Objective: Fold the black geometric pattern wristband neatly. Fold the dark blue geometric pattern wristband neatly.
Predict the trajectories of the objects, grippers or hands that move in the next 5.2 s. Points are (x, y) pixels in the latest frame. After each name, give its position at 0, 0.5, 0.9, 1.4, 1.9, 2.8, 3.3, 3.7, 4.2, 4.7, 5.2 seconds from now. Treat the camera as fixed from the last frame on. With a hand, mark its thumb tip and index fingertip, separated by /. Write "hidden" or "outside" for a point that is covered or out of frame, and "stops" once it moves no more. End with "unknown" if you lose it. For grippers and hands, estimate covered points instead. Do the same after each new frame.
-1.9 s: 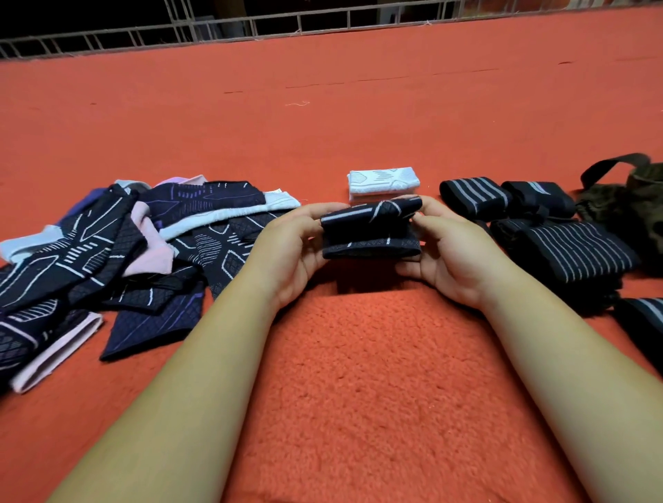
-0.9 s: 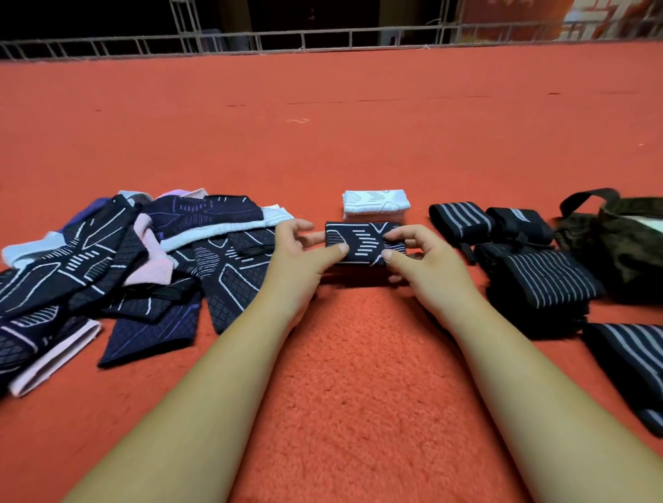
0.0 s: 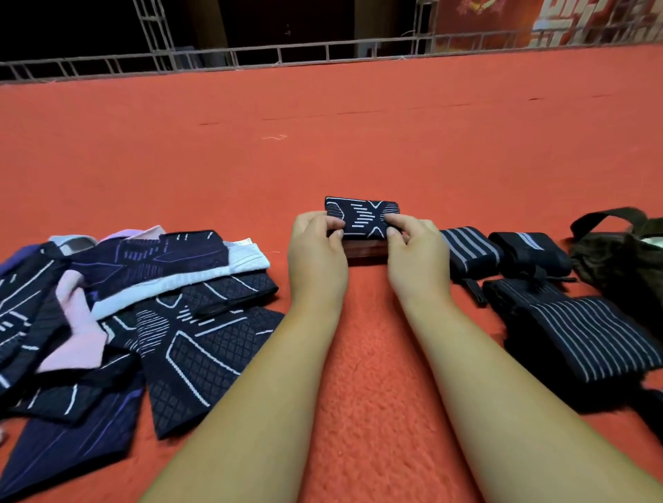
dark blue wristband with purple geometric pattern: (147, 259) (147, 259) (147, 259) (147, 259) (152, 253) (316, 332) (329, 326) (328, 314) (333, 335) (326, 325) (324, 304)
left hand: (333, 236)/(339, 227) (332, 249)/(339, 231) (327, 266)/(323, 221) (203, 296)/(213, 268) (178, 281)/(168, 270) (271, 307)/(284, 306) (294, 295)/(302, 298) (283, 295)/(297, 283) (274, 298)/(293, 279) (300, 303)/(299, 290) (298, 308)/(302, 287)
right hand: (395, 230)/(387, 215) (394, 235)/(384, 220) (392, 251)/(394, 211) (340, 284)/(348, 265) (240, 307)/(245, 288) (342, 300)/(337, 280) (361, 294)/(351, 294) (371, 302)/(350, 283) (384, 292)/(352, 285) (353, 311)/(346, 298) (350, 303)/(348, 283)

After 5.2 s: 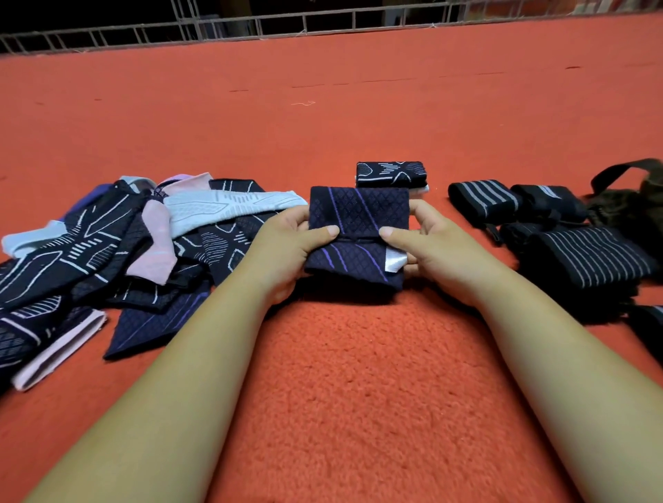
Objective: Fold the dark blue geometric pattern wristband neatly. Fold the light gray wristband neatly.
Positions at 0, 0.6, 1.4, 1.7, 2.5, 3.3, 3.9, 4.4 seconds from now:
dark blue wristband with purple geometric pattern: (357, 236) (363, 236) (396, 203) (412, 185) (406, 220) (398, 214) stops
light gray patterned wristband: (230, 205) (230, 205) (230, 205) (230, 205) (230, 205) (230, 205) (230, 198) (352, 186)
left hand: (336, 235)/(339, 220) (329, 221)/(340, 228) (354, 218)/(356, 203) (362, 209)/(370, 180) (365, 221)/(366, 213) (263, 238)/(284, 226) (217, 225)/(230, 215) (306, 187)/(288, 169)
right hand: (382, 230)/(380, 215) (407, 211)/(385, 216) (424, 213)/(421, 190) (432, 211)/(423, 184) (431, 226)/(419, 211) (383, 246)/(372, 243) (341, 251)/(333, 249) (350, 209)/(341, 227)

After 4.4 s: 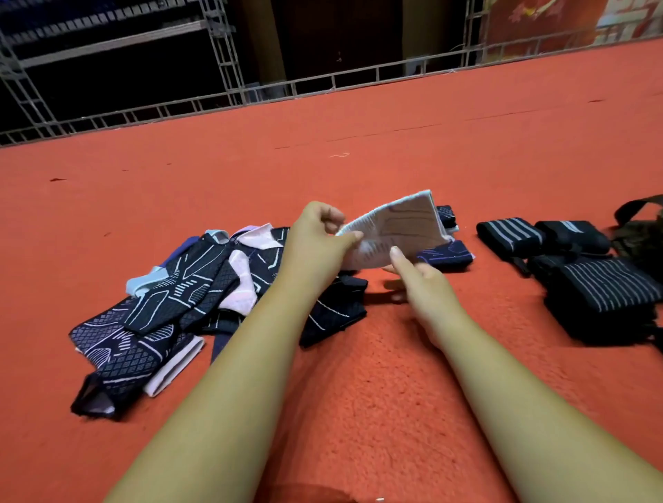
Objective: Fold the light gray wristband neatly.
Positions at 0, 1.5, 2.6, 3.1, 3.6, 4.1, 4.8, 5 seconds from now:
light gray patterned wristband: (392, 230) (416, 301) (419, 279) (413, 274) (422, 267) (419, 259) (427, 193) (426, 208)
left hand: (358, 236)/(345, 224) (389, 270)/(394, 258) (398, 269)/(398, 258) (379, 279)/(391, 254) (403, 276)/(403, 267) (400, 268)/(384, 256) (399, 215)/(405, 196) (398, 228)/(405, 211)
right hand: (393, 251)/(385, 265) (451, 268)/(430, 259) (434, 266)/(430, 260) (439, 267)/(424, 253) (447, 271)/(439, 247) (443, 262)/(451, 254) (463, 200)/(450, 186) (453, 212)/(444, 203)

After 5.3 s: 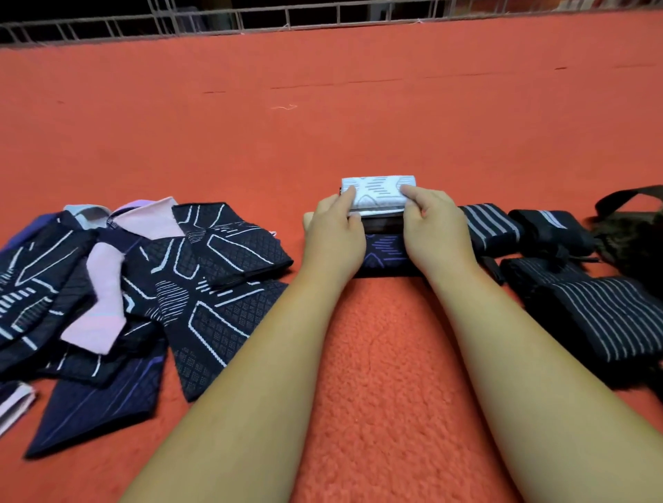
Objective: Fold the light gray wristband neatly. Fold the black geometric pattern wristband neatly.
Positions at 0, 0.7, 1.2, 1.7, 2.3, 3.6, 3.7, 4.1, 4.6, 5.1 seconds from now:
black wristband with white geometric pattern: (230, 243) (230, 243) (230, 243) (221, 247) (271, 247) (374, 331) (377, 343) (378, 333) (371, 326) (365, 297)
left hand: (350, 214)/(354, 190) (307, 227)/(308, 205) (224, 276)/(239, 271) (204, 304)/(233, 301) (216, 212)/(219, 167) (324, 305)/(345, 278) (312, 310)/(338, 290) (339, 299)/(338, 269) (340, 295)/(346, 284) (326, 315)/(337, 277)
right hand: (412, 206)/(404, 190) (394, 221)/(404, 188) (334, 297)/(328, 276) (334, 302)/(338, 266) (297, 279)/(328, 218) (410, 295)/(388, 273) (418, 299)/(397, 280) (404, 291)/(395, 268) (389, 317)/(380, 294) (403, 301)/(381, 275)

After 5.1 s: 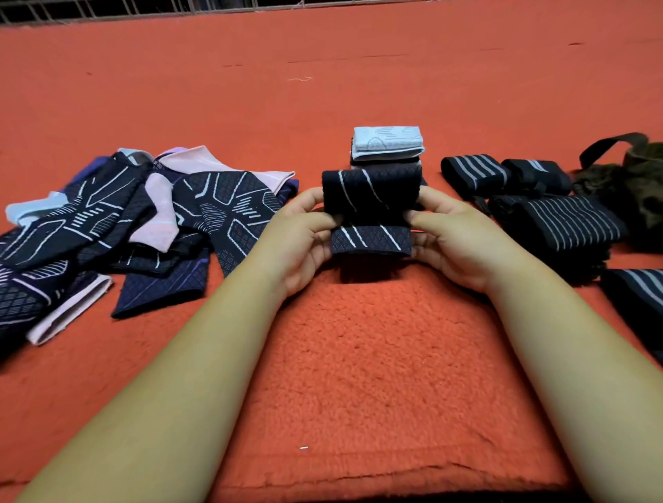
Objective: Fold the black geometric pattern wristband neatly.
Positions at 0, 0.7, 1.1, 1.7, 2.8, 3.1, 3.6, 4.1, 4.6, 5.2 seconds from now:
black wristband with white geometric pattern: (371, 213) (378, 217) (392, 187) (393, 181) (393, 176) stops
black wristband with white geometric pattern: (228, 212) (228, 212) (228, 212) (228, 212) (221, 206) (224, 212) (282, 209) (333, 247) (354, 232) (354, 247)
left hand: (339, 229)/(349, 199) (356, 224)/(330, 207) (370, 214)/(365, 185) (375, 199)/(370, 184) (279, 252)/(297, 228) (211, 275)/(255, 251) (242, 174)/(256, 167) (304, 221)/(311, 213) (316, 218)/(327, 197) (328, 213)/(328, 195)
right hand: (402, 217)/(384, 195) (405, 216)/(406, 199) (408, 201)/(409, 180) (408, 188)/(412, 174) (375, 223)/(366, 221) (329, 254)/(313, 244) (311, 226)/(308, 206) (360, 204)/(370, 221) (388, 212)/(372, 194) (380, 219)/(371, 198)

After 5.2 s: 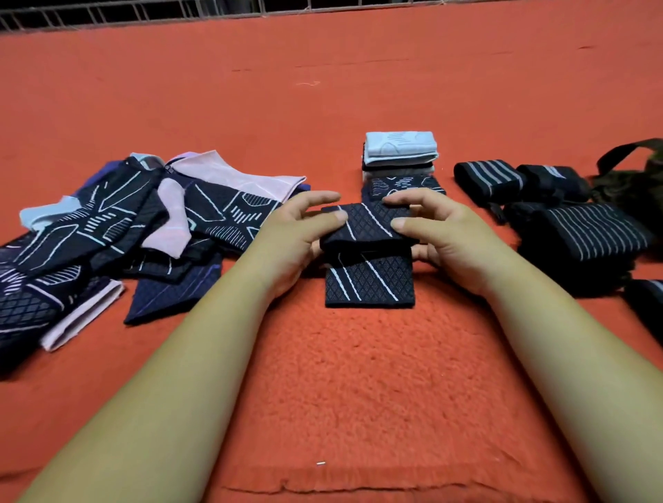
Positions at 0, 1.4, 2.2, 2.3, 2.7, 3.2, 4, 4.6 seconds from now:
black wristband with white geometric pattern: (368, 254) (369, 218) (387, 190) (395, 185) (410, 179) (407, 186) (410, 181) (410, 181)
left hand: (342, 220)/(342, 201) (327, 213)/(346, 200) (364, 220)/(354, 190) (368, 215)/(362, 180) (385, 199)/(380, 173) (385, 207)/(381, 180) (269, 262)/(296, 244) (276, 231)/(291, 218)
right hand: (395, 226)/(386, 205) (425, 215)/(384, 201) (409, 213)/(405, 181) (413, 204)/(412, 170) (445, 190)/(441, 171) (443, 192)/(438, 168) (385, 243)/(380, 238) (384, 247)/(377, 239)

